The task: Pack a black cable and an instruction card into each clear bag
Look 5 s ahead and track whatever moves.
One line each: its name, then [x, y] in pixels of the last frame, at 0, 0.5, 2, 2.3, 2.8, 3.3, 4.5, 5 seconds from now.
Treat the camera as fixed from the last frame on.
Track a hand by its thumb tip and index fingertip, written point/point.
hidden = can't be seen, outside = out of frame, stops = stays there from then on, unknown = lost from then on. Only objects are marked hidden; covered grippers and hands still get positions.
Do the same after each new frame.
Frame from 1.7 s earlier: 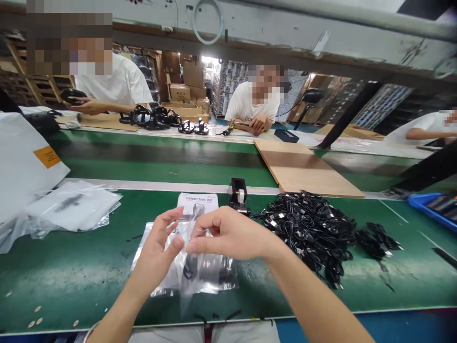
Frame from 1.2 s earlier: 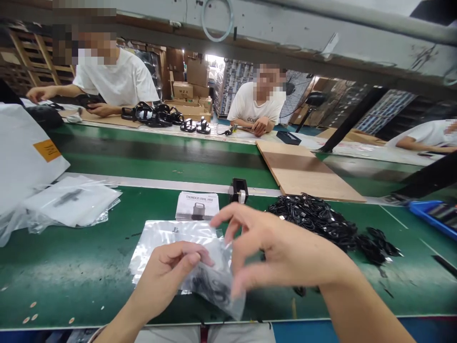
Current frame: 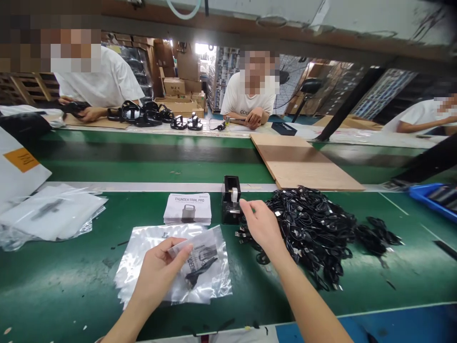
Thundertrail Pro instruction card: [188, 206] [188, 206] [183, 209] [189, 258] [246, 267] [238, 277] [229, 304] [208, 276]
right hand: [242, 203]/[240, 210] [230, 223]/[231, 234] [192, 215]/[193, 219] [207, 260]/[207, 238] [261, 266]/[252, 256] [251, 277]/[246, 272] [244, 311]/[236, 316] [223, 284]/[225, 292]

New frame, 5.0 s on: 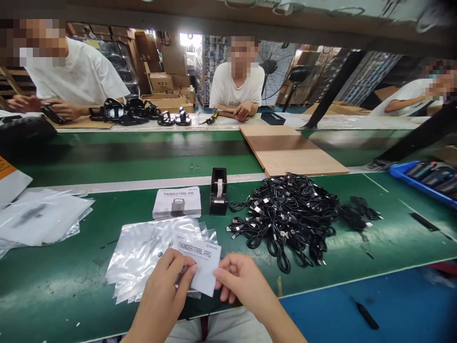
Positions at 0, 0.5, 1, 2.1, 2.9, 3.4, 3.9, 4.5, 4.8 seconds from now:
Thundertrail Pro instruction card: [196, 264] [161, 247] [162, 249] [149, 272] [162, 304] [181, 270] [162, 259] [178, 250] [174, 248]
clear plastic bag: [161, 252] [156, 251] [155, 253] [157, 275] [178, 292] [184, 270] [167, 268] [180, 261] [177, 261]
coiled black cable: hidden [237, 226] [200, 263] [158, 250] [168, 263] [174, 272] [155, 261] [175, 255] [160, 256]
left hand: [191, 266]/[193, 269] [187, 254]/[187, 260] [186, 252]/[185, 259] [136, 221]/[144, 236] [154, 292]/[199, 238] [180, 239]/[178, 235] [147, 239]/[148, 241] [173, 232]/[176, 234] [159, 231]/[168, 229]
right hand: [211, 270]/[214, 277] [244, 225]/[239, 216] [202, 256]/[195, 254] [155, 239]/[173, 237] [159, 316]/[173, 286] [183, 237]/[192, 239] [195, 241]/[202, 244] [200, 233]/[199, 225] [195, 227]/[190, 233]

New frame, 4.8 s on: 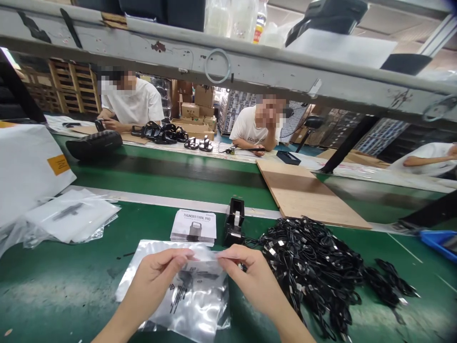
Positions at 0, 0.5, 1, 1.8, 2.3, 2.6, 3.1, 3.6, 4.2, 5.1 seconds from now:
Thundertrail Pro instruction card: [199, 275] [204, 281] [199, 266] [199, 264] hidden hidden hidden hidden hidden hidden
clear plastic bag: [196, 291] [202, 287] [197, 274] [197, 276] hidden hidden hidden hidden hidden hidden
coiled black cable: [186, 281] [194, 289] [190, 281] [194, 288] hidden hidden hidden hidden hidden hidden
Thundertrail Pro instruction card: [194, 225] [194, 225] [194, 225] [194, 225] [189, 224] [189, 226] [191, 274] [245, 278] [244, 287] [228, 320]
clear plastic bag: hidden hidden hidden hidden [176, 292] [176, 292] [176, 292] [174, 277] [171, 275] [167, 277]
left hand: [188, 254]/[194, 254] [193, 254]/[197, 255] [191, 257]/[184, 272] [194, 265]/[190, 280] unknown
right hand: [221, 258]/[215, 263] [234, 264]/[217, 268] [237, 224]/[239, 236] [200, 265]/[211, 292] [194, 242]/[193, 227] [202, 239]/[199, 234] [208, 281]/[217, 246] [262, 283]/[255, 275] [264, 293]/[256, 286] [237, 326]/[233, 327]

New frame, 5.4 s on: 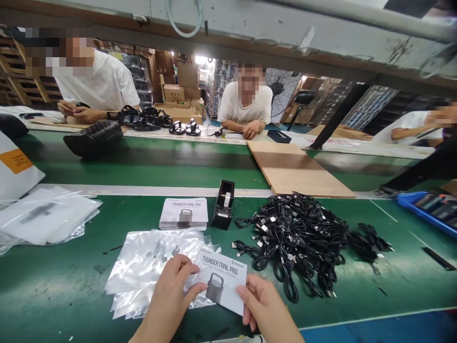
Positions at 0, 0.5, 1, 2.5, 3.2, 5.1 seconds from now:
Thundertrail Pro instruction card: [219, 280] [182, 259] [171, 260] [145, 295] [157, 304] [181, 266]
clear plastic bag: [157, 267] [164, 262] [160, 265] [160, 299] [168, 299] [183, 270]
coiled black cable: [246, 250] [246, 250] [240, 248] [151, 299] [163, 301] [185, 278]
left hand: [200, 279]/[198, 271] [200, 273]/[200, 278] [193, 268]/[192, 277] [146, 271]/[169, 217] [151, 262]/[166, 276] [180, 248]/[184, 250]
right hand: [234, 282]/[232, 290] [206, 274]/[202, 279] [239, 246]/[233, 246] [150, 288]/[164, 277] [199, 311]/[218, 301] [222, 209]/[217, 214]

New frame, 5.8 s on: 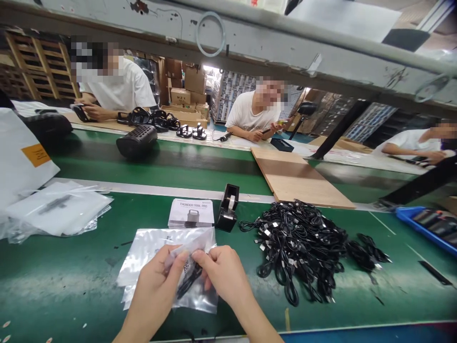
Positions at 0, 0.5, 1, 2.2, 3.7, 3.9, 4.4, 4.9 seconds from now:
Thundertrail Pro instruction card: [191, 212] [187, 213] [184, 212] [250, 266] [190, 254] [187, 250] [186, 251] [191, 252]
clear plastic bag: hidden [175, 270] [175, 270] [169, 260] [165, 259] [169, 257] stops
coiled black cable: hidden hidden hidden [252, 226] [252, 226] [251, 227] [221, 254] [208, 264]
right hand: [194, 251]/[204, 275] [193, 234]/[190, 219] [195, 222]/[192, 227] [255, 264]/[250, 268] [204, 271]/[203, 274] [241, 238]/[233, 235] [230, 261]/[225, 261] [210, 267]/[204, 263]

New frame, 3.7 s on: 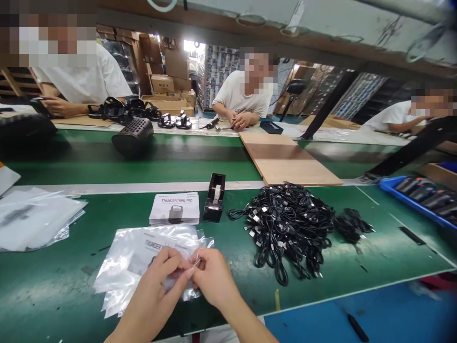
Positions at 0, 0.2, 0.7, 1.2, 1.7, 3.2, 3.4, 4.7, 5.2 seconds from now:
Thundertrail Pro instruction card: [163, 257] [159, 253] [159, 254] [163, 255] [142, 261] [170, 265] [171, 258] [133, 281] hidden
clear plastic bag: [146, 261] [150, 258] [149, 260] [150, 261] [158, 265] [177, 267] [180, 260] [152, 276] hidden
coiled black cable: [238, 214] [237, 216] [205, 249] [189, 262] [145, 277] [174, 276] [178, 271] [142, 294] hidden
left hand: [189, 268]/[189, 276] [184, 261]/[183, 269] [185, 260]/[185, 267] [186, 262]/[187, 267] [146, 231]/[151, 229] [150, 233]/[168, 227] [176, 243]/[175, 254] [137, 272]/[135, 283] unknown
right hand: [189, 268]/[188, 271] [228, 229]/[220, 226] [215, 254]/[210, 254] [194, 264]/[188, 260] [149, 264]/[162, 262] [209, 240]/[191, 245] [220, 213]/[215, 210] [191, 254]/[202, 251] [207, 217]/[210, 200]

